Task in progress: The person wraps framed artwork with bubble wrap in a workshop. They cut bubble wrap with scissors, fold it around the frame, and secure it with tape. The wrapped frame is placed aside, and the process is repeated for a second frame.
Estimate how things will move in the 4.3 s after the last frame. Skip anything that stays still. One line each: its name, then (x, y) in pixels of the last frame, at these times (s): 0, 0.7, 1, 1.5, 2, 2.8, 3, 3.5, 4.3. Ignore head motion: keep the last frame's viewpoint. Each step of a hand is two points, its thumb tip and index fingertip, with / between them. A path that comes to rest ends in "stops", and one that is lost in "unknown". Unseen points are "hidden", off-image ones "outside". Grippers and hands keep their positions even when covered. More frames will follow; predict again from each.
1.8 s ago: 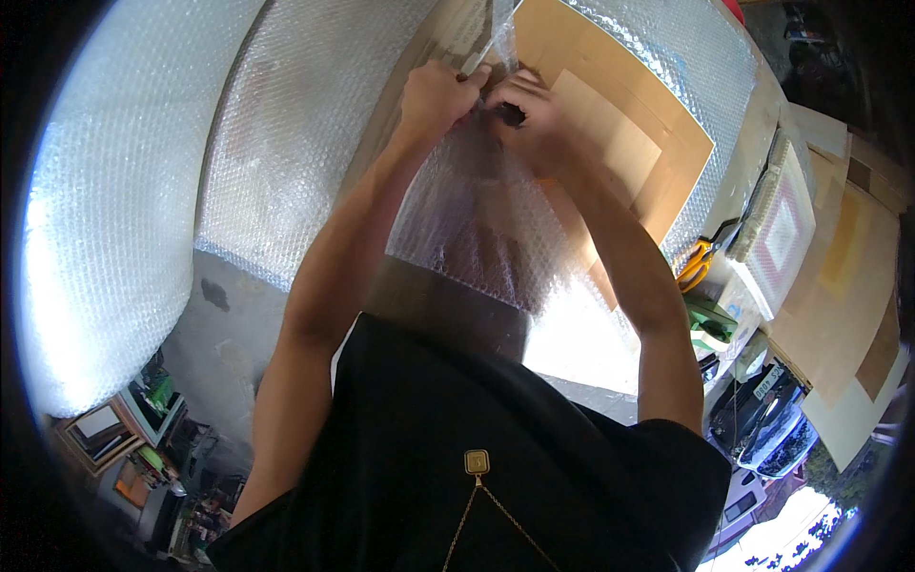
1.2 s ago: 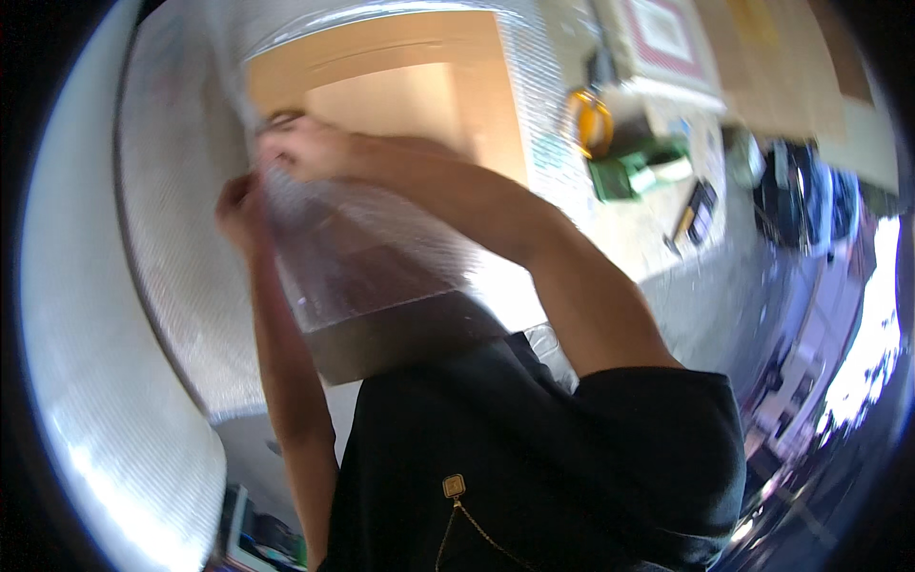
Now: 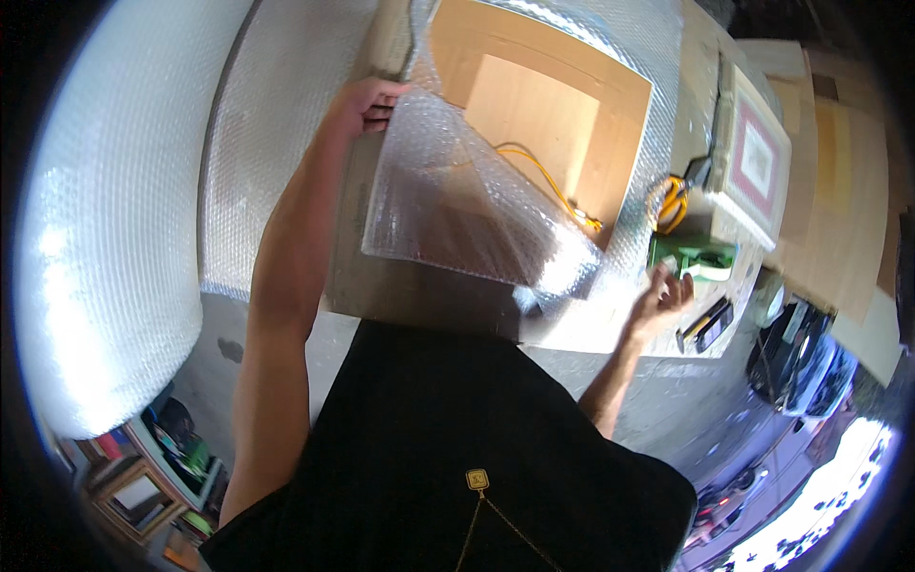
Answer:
cut sheet of bubble wrap: (465, 200) (449, 173) (459, 179) (477, 198) (481, 217) (486, 248) (482, 241) (484, 240) (484, 258)
piece of white tape: (668, 266) (411, 93) (414, 91) hidden hidden hidden hidden hidden hidden
left hand: (412, 87)/(401, 97) (408, 85)/(414, 91) (414, 93)/(404, 98) (405, 92)/(391, 86) (564, 283)/(573, 257) (543, 275)/(571, 266) (552, 286)/(567, 263) (581, 276)/(575, 251) (560, 280)/(586, 255)
right hand: (647, 261)/(652, 263) (419, 100)/(420, 90) (418, 97)/(409, 74) (517, 211)/(549, 170) (611, 273)/(628, 276) (543, 281)/(563, 273) (554, 287)/(583, 294) (556, 290)/(563, 292) (499, 331)/(505, 336)

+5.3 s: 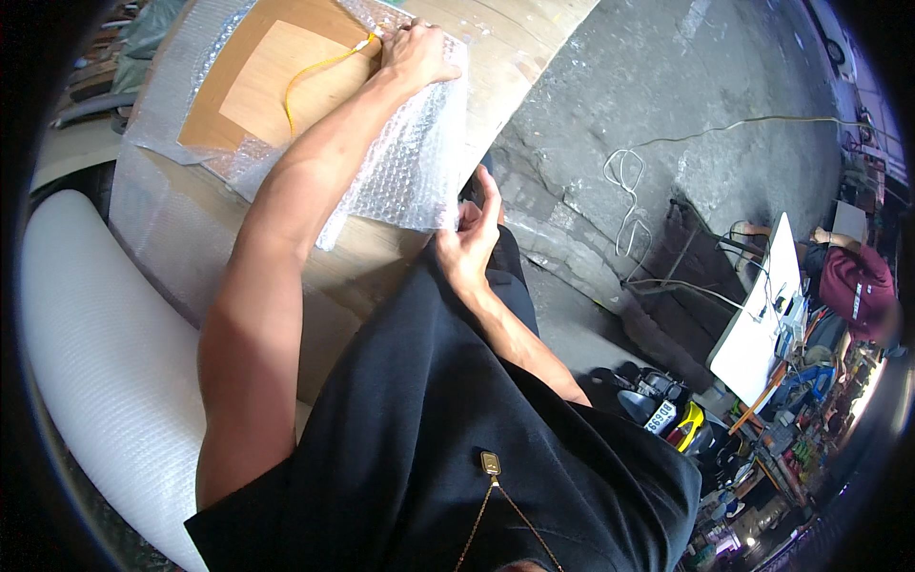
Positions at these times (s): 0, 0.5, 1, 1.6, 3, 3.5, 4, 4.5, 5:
cut sheet of bubble wrap: (389, 154) (366, 132) (343, 83) (345, 71) (353, 80) (353, 98) (349, 106) (344, 101) (344, 90)
piece of white tape: hidden hidden hidden hidden hidden outside outside (357, 6) (356, 6)
left hand: (449, 70)/(433, 41) (448, 66)/(418, 23) (341, 24)/(343, 11) (322, 21)/(326, 5) (349, 3)/(331, 7) (347, 11)/(328, 15) (344, 12)/(328, 14) (347, 6)/(327, 11) (347, 9)/(330, 2)
right hand: (442, 207)/(482, 172) (429, 144)/(406, 116) outside outside outside outside outside (357, 13)/(365, 13) outside/(359, 6)

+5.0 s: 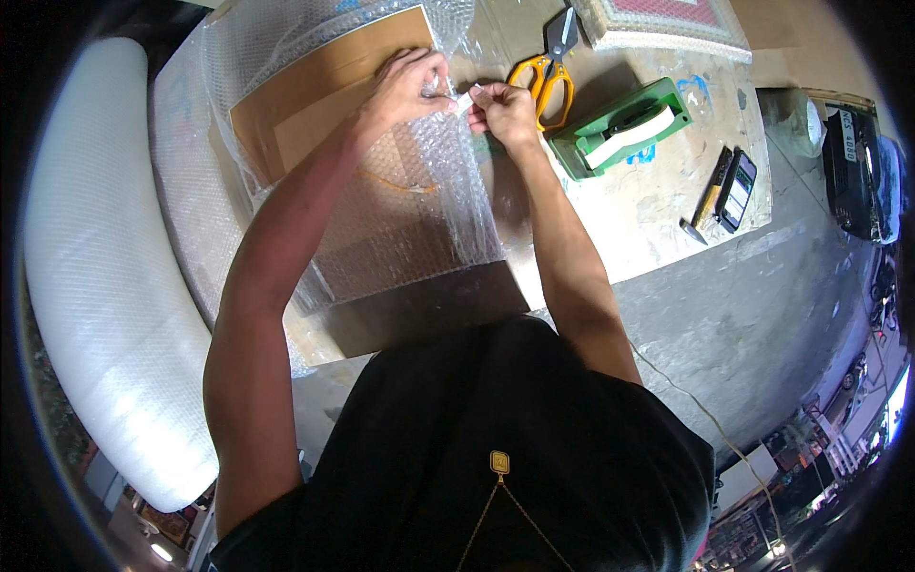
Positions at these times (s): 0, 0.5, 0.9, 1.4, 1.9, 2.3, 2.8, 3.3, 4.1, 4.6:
wooden picture frame with yellow cord: (360, 157) (360, 157) (356, 162) (355, 179) (380, 183) (398, 217) (415, 222) (412, 268) (408, 238) (382, 240)
cut sheet of bubble wrap: (389, 200) (391, 205) (380, 211) (368, 225) (396, 225) (412, 255) (436, 262) (429, 314) (412, 284) (398, 284)
piece of white tape: hidden hidden hidden hidden (604, 142) (579, 153) (592, 172) (381, 364) hidden hidden
left hand: (452, 106)/(444, 83) (472, 98)/(453, 91) (469, 89)/(441, 88) (278, 204)/(256, 203) (306, 298)/(315, 306) (359, 348)/(370, 344) (391, 346)/(401, 340) (388, 373)/(373, 361) (386, 337)/(400, 321) (327, 345)/(344, 345)
right hand: (471, 92)/(468, 101) (473, 99)/(472, 104) (443, 108)/(430, 113) (450, 156)/(427, 162) (619, 134)/(601, 135) (584, 150)/(601, 135) (600, 190)/(598, 171) (382, 360)/(378, 355) (369, 361)/(342, 361) (615, 123)/(609, 118)

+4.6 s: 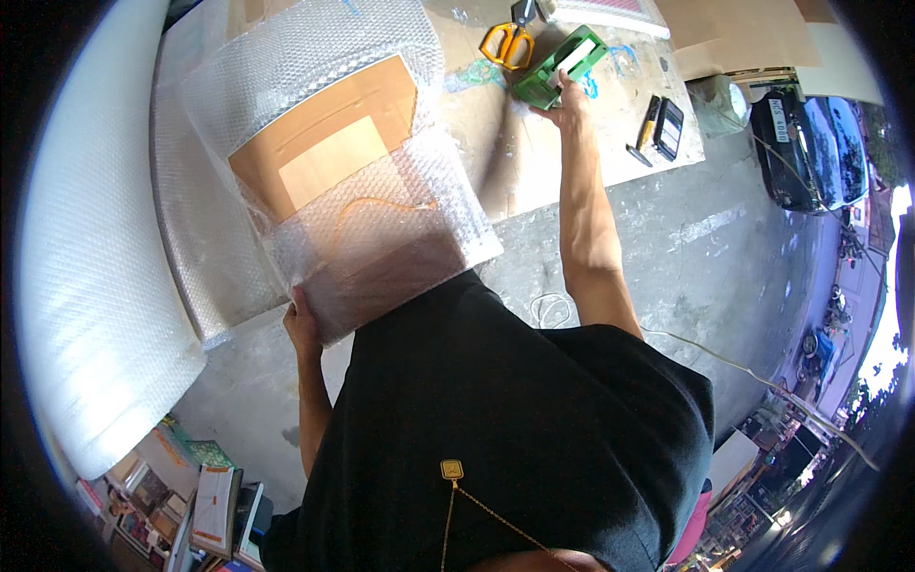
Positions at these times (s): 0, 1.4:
cut sheet of bubble wrap: (372, 226) (373, 256)
piece of white tape: (558, 80) (463, 232)
left hand: (295, 288)/(312, 299) (447, 245)/(455, 226)
right hand: (563, 67)/(557, 71) (467, 237)/(467, 241)

